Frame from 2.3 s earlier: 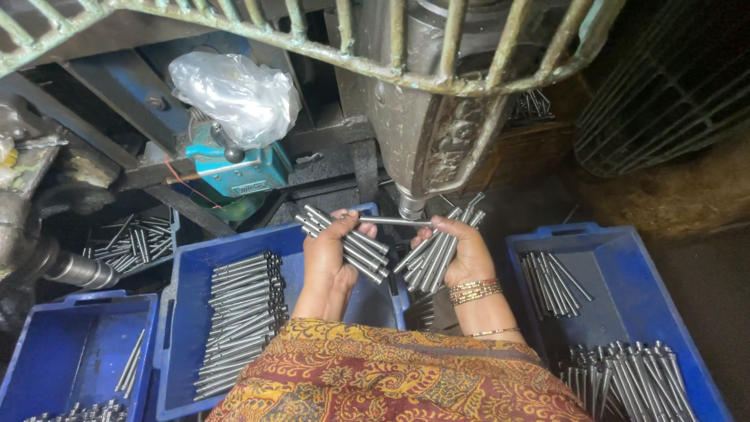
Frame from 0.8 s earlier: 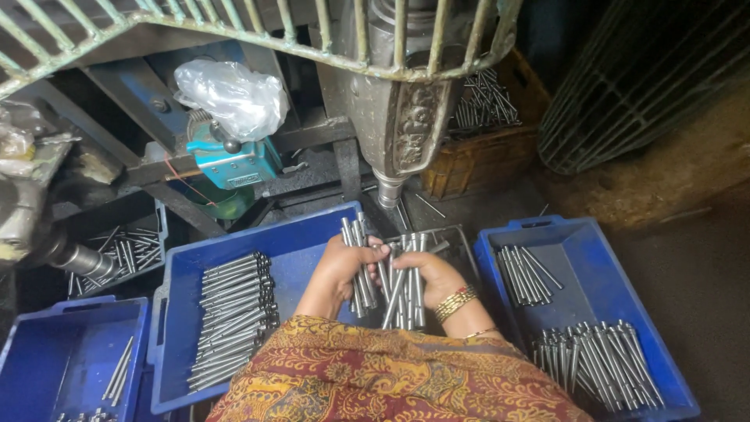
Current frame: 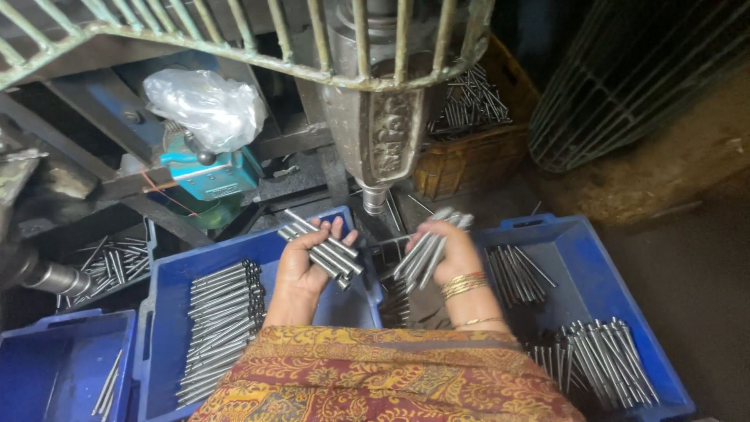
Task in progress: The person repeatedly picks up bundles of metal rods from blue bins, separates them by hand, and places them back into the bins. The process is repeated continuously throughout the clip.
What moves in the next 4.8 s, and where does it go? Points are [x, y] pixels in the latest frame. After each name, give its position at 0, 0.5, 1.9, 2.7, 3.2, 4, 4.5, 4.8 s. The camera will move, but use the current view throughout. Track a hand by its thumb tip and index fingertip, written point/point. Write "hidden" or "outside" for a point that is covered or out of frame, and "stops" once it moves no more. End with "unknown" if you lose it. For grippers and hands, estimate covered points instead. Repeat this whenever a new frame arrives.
bundle of steel rods: [429, 250] [384, 262] [402, 244] [399, 246] [404, 242] [388, 261] [397, 242] [396, 242]
left hand: [328, 236]/[318, 220] [345, 230]/[333, 212] [340, 232]/[338, 230] [330, 218]/[317, 209] [337, 217]/[323, 212] [344, 221]/[331, 210] [335, 224]/[321, 211] [334, 223]/[319, 210]
right hand: [419, 228]/[424, 224] [369, 236]/[374, 233] [393, 221]/[397, 223] [389, 226]/[388, 223] [393, 217]/[400, 219] [373, 241]/[375, 236] [383, 225]/[391, 224] [382, 224]/[389, 222]

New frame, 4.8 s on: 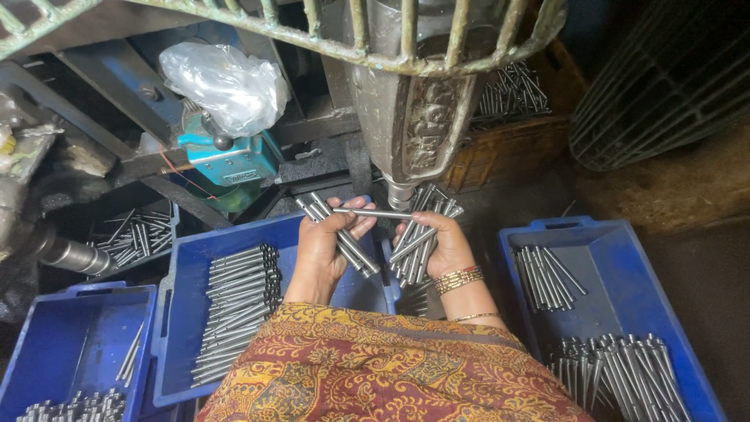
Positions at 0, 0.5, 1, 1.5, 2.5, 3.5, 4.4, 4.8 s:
bundle of steel rods: [420, 238] [422, 237] [408, 254] [415, 238] [413, 234] [420, 239] stops
bundle of steel rods: [340, 234] [339, 236] [343, 229] [347, 240] [349, 248] [350, 237] [354, 251] [353, 250]
left hand: [356, 215]/[341, 199] [356, 213]/[347, 200] [355, 220]/[343, 190] [357, 204]/[353, 213] [378, 228]/[367, 223] [363, 207]/[355, 213] [372, 214]/[355, 224] [370, 213]/[356, 221]
right hand: [406, 218]/[413, 216] [409, 216]/[415, 215] [401, 230]/[401, 228] [409, 214]/[410, 217] [417, 209]/[414, 213] [416, 214]/[416, 216] [421, 214]/[419, 215] [426, 210]/[426, 213]

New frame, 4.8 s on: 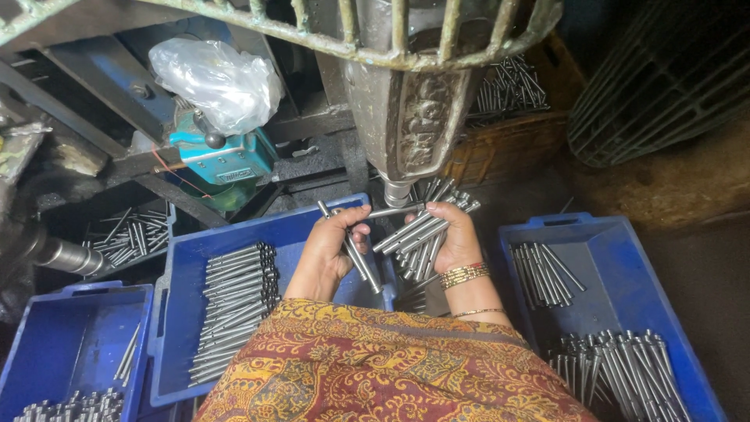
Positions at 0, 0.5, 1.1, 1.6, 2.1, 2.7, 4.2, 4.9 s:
bundle of steel rods: [424, 232] [410, 239] [406, 245] [414, 239] [414, 238] [414, 237] [406, 243] [411, 237]
bundle of steel rods: [353, 247] [360, 234] [345, 229] [343, 226] [339, 235] [339, 235] [356, 210] [371, 212]
left hand: [369, 209]/[355, 217] [405, 238]/[395, 229] [357, 201]/[355, 201] [357, 191]/[351, 203] [370, 202]/[359, 215] [367, 197]/[356, 219] [356, 208]/[348, 186] [377, 208]/[369, 205]
right hand: [425, 206]/[426, 209] [411, 206]/[399, 217] [407, 216]/[397, 222] [416, 207]/[406, 217] [418, 206]/[406, 216] [414, 202]/[405, 213] [408, 216]/[405, 214] [402, 207]/[400, 206]

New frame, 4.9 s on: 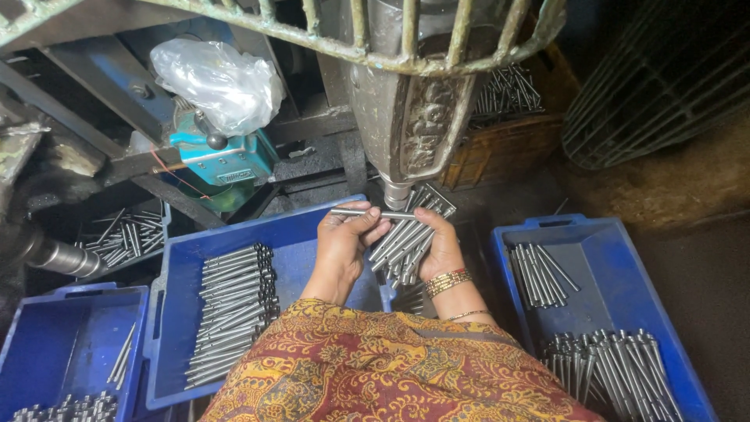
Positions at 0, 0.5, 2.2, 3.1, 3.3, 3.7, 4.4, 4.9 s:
bundle of steel rods: [410, 238] [409, 240] outside [562, 272] stops
left hand: [376, 209]/[369, 206] [377, 211]/[368, 207] [611, 388]/[638, 392] [408, 358]/[410, 293] [401, 355]/[401, 297] [356, 284]/[389, 291] [392, 351]/[375, 311] [284, 420]/[265, 372]
right hand: [402, 208]/[399, 207] [405, 210]/[403, 206] [536, 419]/[495, 393] [543, 264]/[573, 248] [527, 269]/[567, 258] [580, 290]/[613, 323] [426, 337]/[421, 330] [303, 394]/[308, 393]

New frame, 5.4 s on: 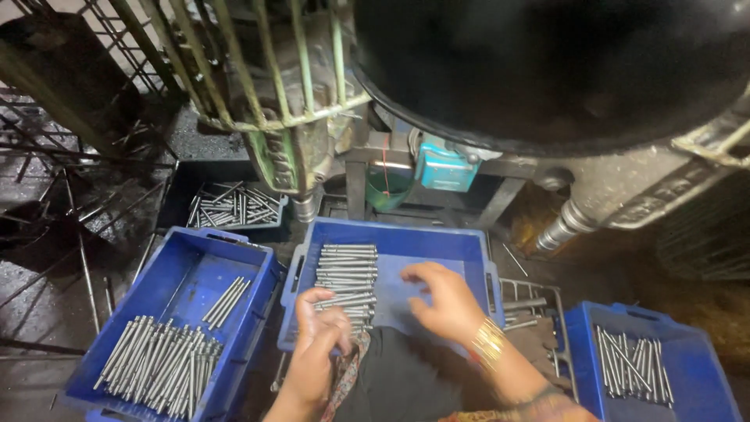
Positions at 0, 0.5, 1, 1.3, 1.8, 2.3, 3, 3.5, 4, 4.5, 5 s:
bundle of steel rods: [345, 299] [345, 299] [341, 296] [339, 293] [337, 267] [461, 274] [467, 263] [470, 259] [473, 260] [461, 258] [459, 258]
small bunch of steel rods: hidden hidden hidden hidden hidden hidden hidden hidden [532, 270] [539, 285] [536, 289]
left hand: [339, 333]/[330, 301] [318, 309]/[311, 288] [310, 299]/[305, 314] [313, 306]/[310, 309] [361, 256]/[364, 261] [474, 258]/[462, 246] [470, 244]/[459, 241] [474, 239]/[462, 241] [488, 253]/[475, 240] [467, 239]/[454, 236] [466, 239]/[452, 236]
right hand: [417, 300]/[401, 278] [336, 334]/[332, 270] [341, 329]/[347, 314] [350, 314]/[350, 301] [351, 301]/[354, 270] [508, 274]/[511, 272] [527, 259]/[520, 260] [531, 252]/[525, 255] [503, 264]/[507, 260] [536, 248]/[529, 268] [529, 251]/[527, 260]

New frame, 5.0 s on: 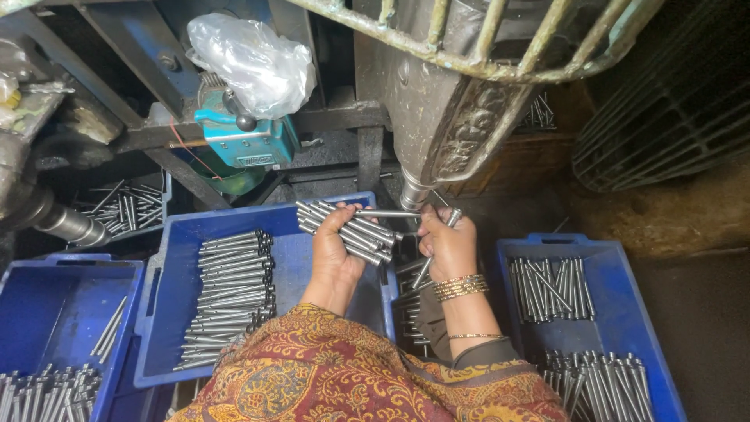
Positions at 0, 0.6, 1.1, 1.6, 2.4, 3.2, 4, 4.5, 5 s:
small bunch of steel rods: [437, 249] [427, 249] [436, 246] [445, 230] [436, 246] [426, 261] [434, 247] [437, 243] [423, 252]
left hand: [353, 208]/[343, 206] [365, 216]/[353, 198] [357, 210]/[349, 206] [357, 211]/[345, 212] [366, 209]/[353, 208] [372, 216]/[362, 199] [365, 205]/[357, 208] [368, 204]/[359, 206] [370, 201]/[365, 209]
right hand: [424, 207]/[423, 218] [410, 224]/[409, 221] [427, 210]/[426, 221] [478, 200]/[453, 208] [425, 206]/[430, 212] [399, 229]/[403, 223] [417, 207]/[427, 212] [424, 205]/[436, 209] [392, 238]/[400, 232]

